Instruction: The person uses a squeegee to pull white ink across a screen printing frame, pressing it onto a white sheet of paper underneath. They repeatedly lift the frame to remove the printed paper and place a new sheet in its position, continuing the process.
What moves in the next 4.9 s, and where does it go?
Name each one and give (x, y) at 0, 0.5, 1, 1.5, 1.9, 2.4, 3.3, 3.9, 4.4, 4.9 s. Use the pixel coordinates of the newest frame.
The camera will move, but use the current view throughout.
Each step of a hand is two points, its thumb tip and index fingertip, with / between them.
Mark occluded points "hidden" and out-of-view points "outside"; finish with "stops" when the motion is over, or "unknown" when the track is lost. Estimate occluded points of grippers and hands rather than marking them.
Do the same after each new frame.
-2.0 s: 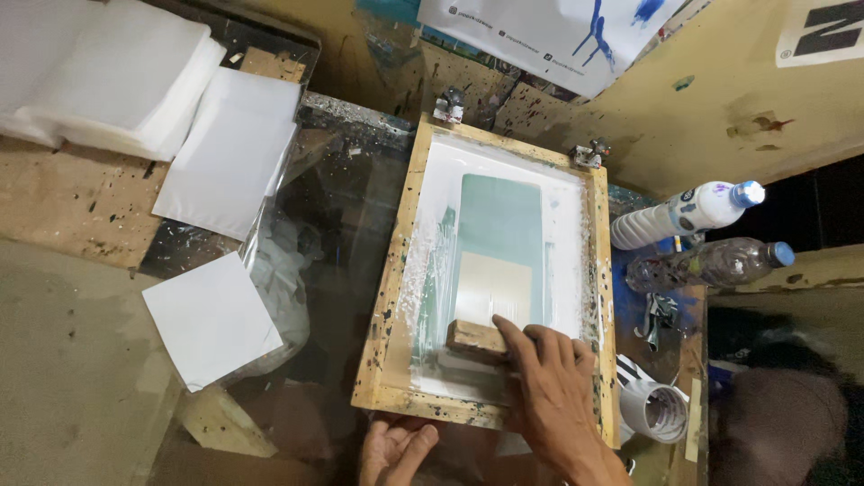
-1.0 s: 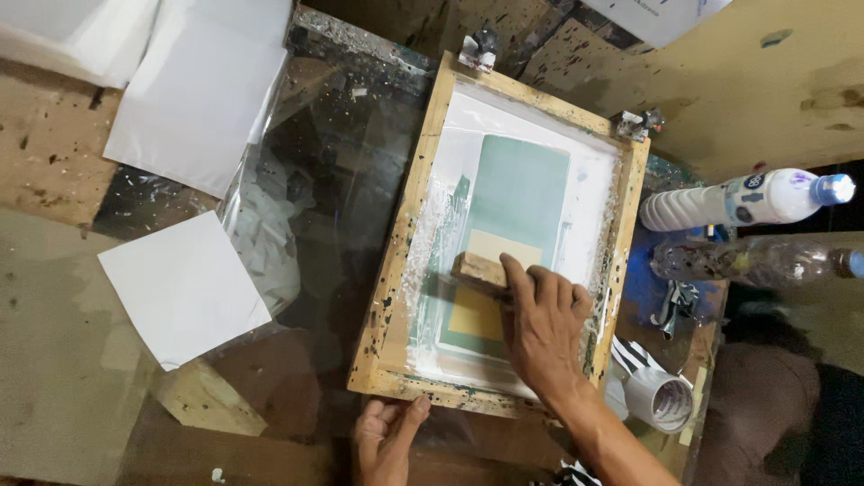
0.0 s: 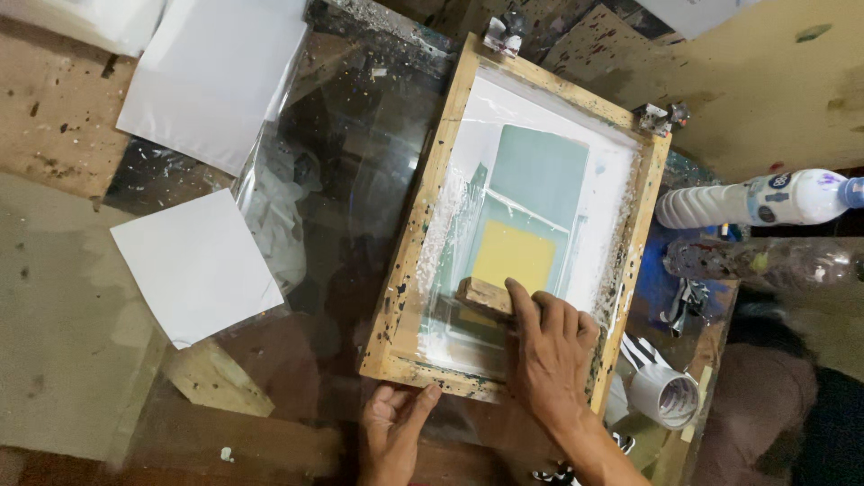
wooden squeegee: (494, 301) (528, 176) (736, 316) outside outside outside outside outside outside outside
wooden screen printing frame: (524, 229) (521, 234) (581, 224) outside outside outside outside outside outside outside
clear plastic sheet with white print: hidden hidden hidden (518, 279) (510, 273) (512, 275) (557, 291) (543, 289) (567, 292) (613, 323)
left hand: (433, 397)/(427, 385) (436, 400)/(422, 384) (502, 464)/(435, 378) (503, 204)/(508, 187) (494, 210)/(497, 203) (496, 212)/(505, 199) (524, 229)/(528, 228) (496, 218)/(499, 208) (504, 217)/(503, 217) (513, 238)/(517, 223)
right hand: (534, 347)/(516, 293) (544, 214)/(549, 161) (708, 365)/(827, 303) outside outside outside outside unknown

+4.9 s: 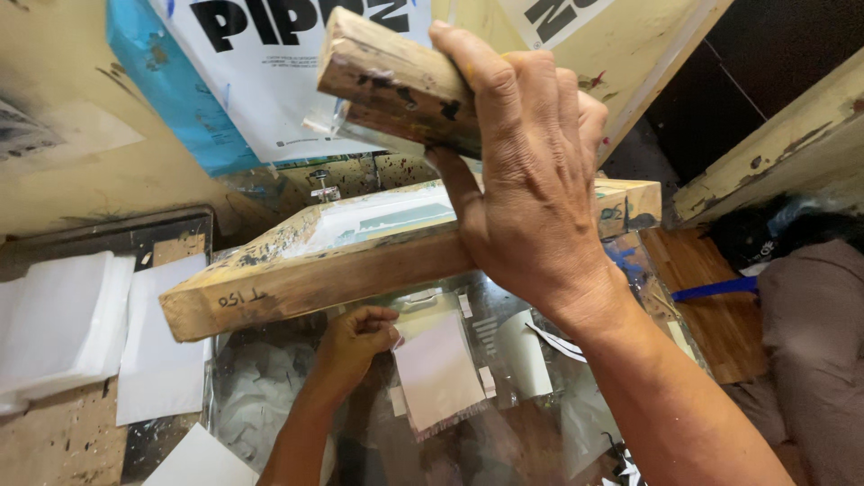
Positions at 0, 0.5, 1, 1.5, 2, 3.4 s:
wooden squeegee: (412, 94) (414, 108) (415, 122) (414, 107) (416, 105) (399, 113)
wooden screen printing frame: (405, 236) (388, 250) (355, 257) (366, 245) (363, 246) (345, 249)
clear plastic sheet with white print: (437, 370) (337, 439) outside (247, 477) stops
left hand: (397, 340)/(399, 326) (275, 420)/(286, 408) (266, 458)/(251, 440) (476, 355)/(458, 315) (488, 352)/(465, 317) (446, 321)/(460, 311)
right hand: (436, 163)/(443, 41) (441, 181)/(447, 62) (456, 178)/(437, 54) (442, 181)/(440, 52) (456, 170)/(446, 53) (421, 183)/(420, 54)

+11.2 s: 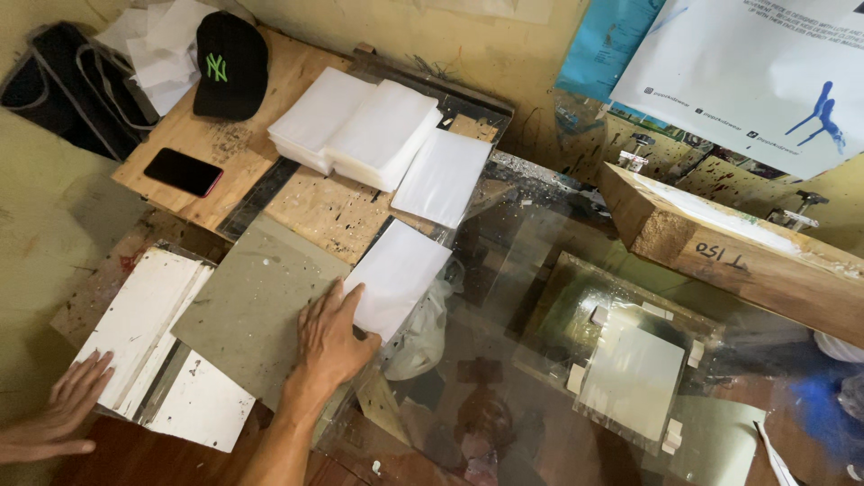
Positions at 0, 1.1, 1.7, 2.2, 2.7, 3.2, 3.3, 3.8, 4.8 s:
wooden screen printing frame: hidden (767, 259) (826, 301) (853, 309) outside outside outside outside (862, 310)
blank translucent plastic sheet: (396, 277) (458, 291) (596, 456) (603, 464) (619, 471) (609, 471) stops
left hand: (373, 344)/(363, 293) (409, 316)/(435, 295) outside outside/(614, 481) (629, 478)/(683, 416) (613, 470)/(657, 439) (613, 469)/(658, 438) outside/(637, 411) outside/(521, 475)

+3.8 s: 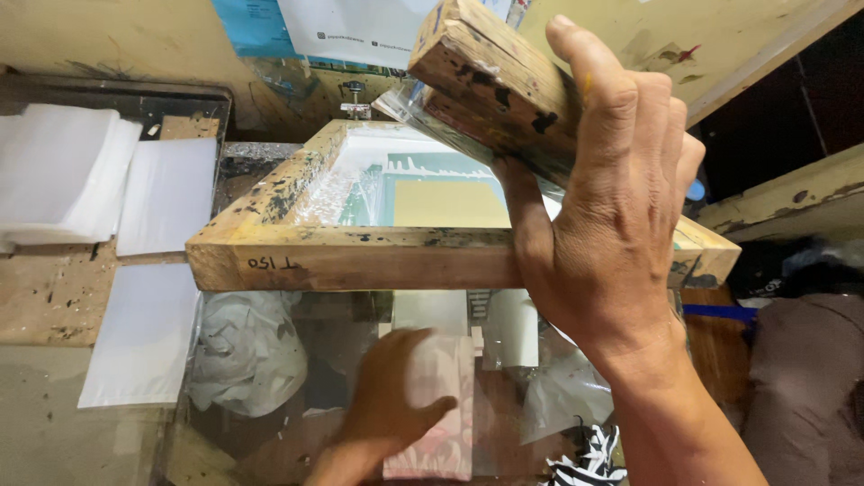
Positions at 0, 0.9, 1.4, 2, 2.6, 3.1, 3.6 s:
wooden squeegee: (486, 92) (496, 111) (499, 114) (490, 105) (488, 107) (496, 106) (498, 105)
wooden screen printing frame: (445, 205) (418, 214) (424, 218) (415, 213) (418, 212) stops
blank translucent plastic sheet: (432, 405) (432, 405) (440, 402) (436, 400) (425, 326) stops
left hand: (453, 410)/(434, 340) (418, 467)/(384, 442) (211, 442)/(222, 417) (387, 440)/(380, 434) (394, 335)/(393, 335) (411, 326)/(402, 311) (404, 333)/(395, 315)
right hand: (503, 176)/(570, 41) (503, 189)/(566, 47) (506, 202)/(562, 52) (500, 187)/(558, 46) (503, 193)/(557, 46) stops

